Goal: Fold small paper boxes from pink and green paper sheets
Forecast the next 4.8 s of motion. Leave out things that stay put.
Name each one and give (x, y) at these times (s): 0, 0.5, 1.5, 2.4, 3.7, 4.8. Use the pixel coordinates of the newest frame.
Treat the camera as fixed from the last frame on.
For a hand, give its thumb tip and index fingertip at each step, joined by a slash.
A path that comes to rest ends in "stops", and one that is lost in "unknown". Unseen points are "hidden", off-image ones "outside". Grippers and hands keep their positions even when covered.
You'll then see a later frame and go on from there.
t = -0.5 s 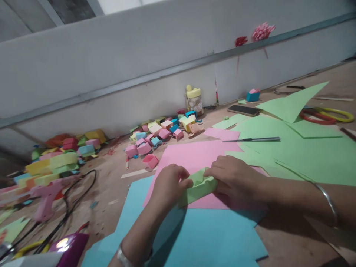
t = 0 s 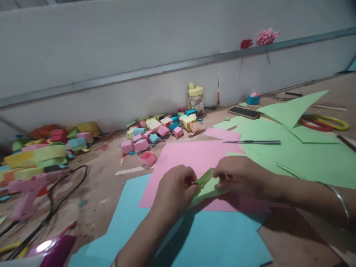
folded green paper: (206, 188) (210, 192) (218, 192) (209, 194) (205, 190) (203, 203)
left hand: (191, 188)/(193, 189) (198, 188)/(202, 196) (205, 197)/(203, 207) (190, 191)/(195, 177) (204, 180)/(202, 190) (208, 195)/(208, 193)
right hand: (220, 184)/(218, 184) (221, 176)/(214, 180) (230, 167)/(230, 172) (225, 178)/(227, 183) (210, 188)/(214, 191) (213, 189)/(214, 197)

